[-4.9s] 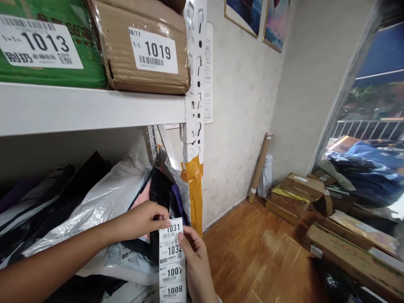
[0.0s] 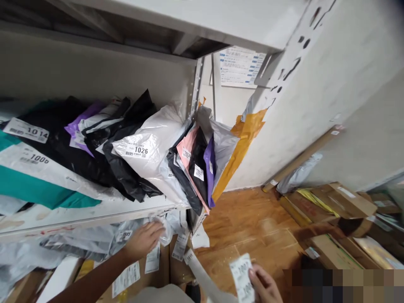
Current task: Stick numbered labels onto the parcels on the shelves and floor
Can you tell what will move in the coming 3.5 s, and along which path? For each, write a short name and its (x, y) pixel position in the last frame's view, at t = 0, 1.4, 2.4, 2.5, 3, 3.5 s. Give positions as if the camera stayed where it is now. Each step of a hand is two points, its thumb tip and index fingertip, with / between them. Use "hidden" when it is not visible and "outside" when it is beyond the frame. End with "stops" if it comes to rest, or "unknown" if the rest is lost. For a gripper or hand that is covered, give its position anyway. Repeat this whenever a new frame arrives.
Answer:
strip of numbered labels: (242, 279) (175, 251) (193, 225) stops
light grey plastic mailer bag: (158, 229) (168, 224) (176, 220) (176, 220) (174, 216) (174, 215)
left hand: (157, 234)/(166, 230) (164, 220)/(169, 216) (170, 219)/(170, 218) stops
right hand: (249, 269)/(248, 278) (178, 239)/(178, 242) (197, 224)/(195, 227) (197, 225)/(196, 228) (195, 227)/(193, 227) (195, 226)/(193, 226)

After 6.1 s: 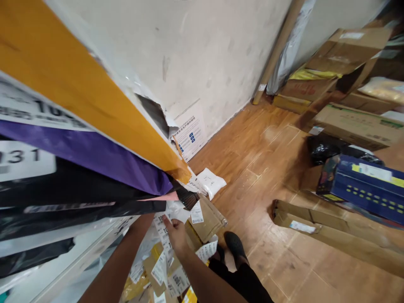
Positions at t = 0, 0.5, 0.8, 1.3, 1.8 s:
strip of numbered labels: (165, 236) (174, 224) (188, 210) (189, 213) (188, 215)
light grey plastic mailer bag: (150, 236) (162, 204) (159, 208) (159, 205) (161, 204)
left hand: (163, 199)/(160, 195) (153, 213)/(160, 203) (154, 216)/(159, 205) stops
right hand: (163, 216)/(169, 231) (175, 208)/(176, 219) (194, 201)/(192, 210) (193, 204)/(192, 212) (191, 204)/(192, 213)

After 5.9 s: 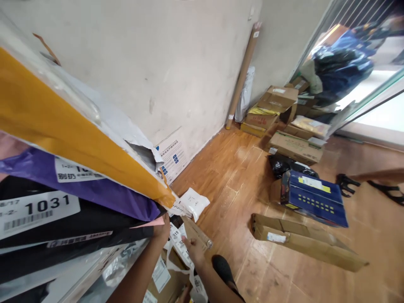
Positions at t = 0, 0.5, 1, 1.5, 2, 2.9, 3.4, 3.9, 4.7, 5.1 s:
strip of numbered labels: (180, 246) (222, 283) outside outside hidden outside outside outside outside outside

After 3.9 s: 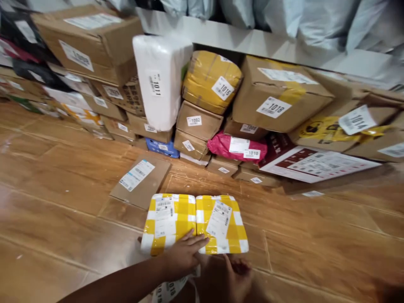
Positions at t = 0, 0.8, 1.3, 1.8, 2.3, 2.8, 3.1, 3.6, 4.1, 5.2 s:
strip of numbered labels: (169, 289) (155, 294) (159, 294) (149, 283) (156, 261) (154, 257) (152, 258) (149, 262) (145, 266) (131, 219)
white label 1021: hidden (154, 295) (160, 289) (159, 267) (158, 244) (155, 238) (152, 242) (148, 232) (146, 236) (93, 190)
left hand: (198, 271)/(193, 268) (161, 261)/(155, 277) (163, 275)/(157, 293) (157, 264)/(158, 264) (151, 240)/(159, 250) (149, 232)/(152, 236) (150, 232)/(153, 238) (146, 224)/(148, 230) (144, 227)/(143, 230) (85, 188)/(91, 194)
right hand: (224, 254)/(226, 260) (166, 267)/(165, 274) (171, 265)/(169, 269) (176, 255)/(183, 256) unknown

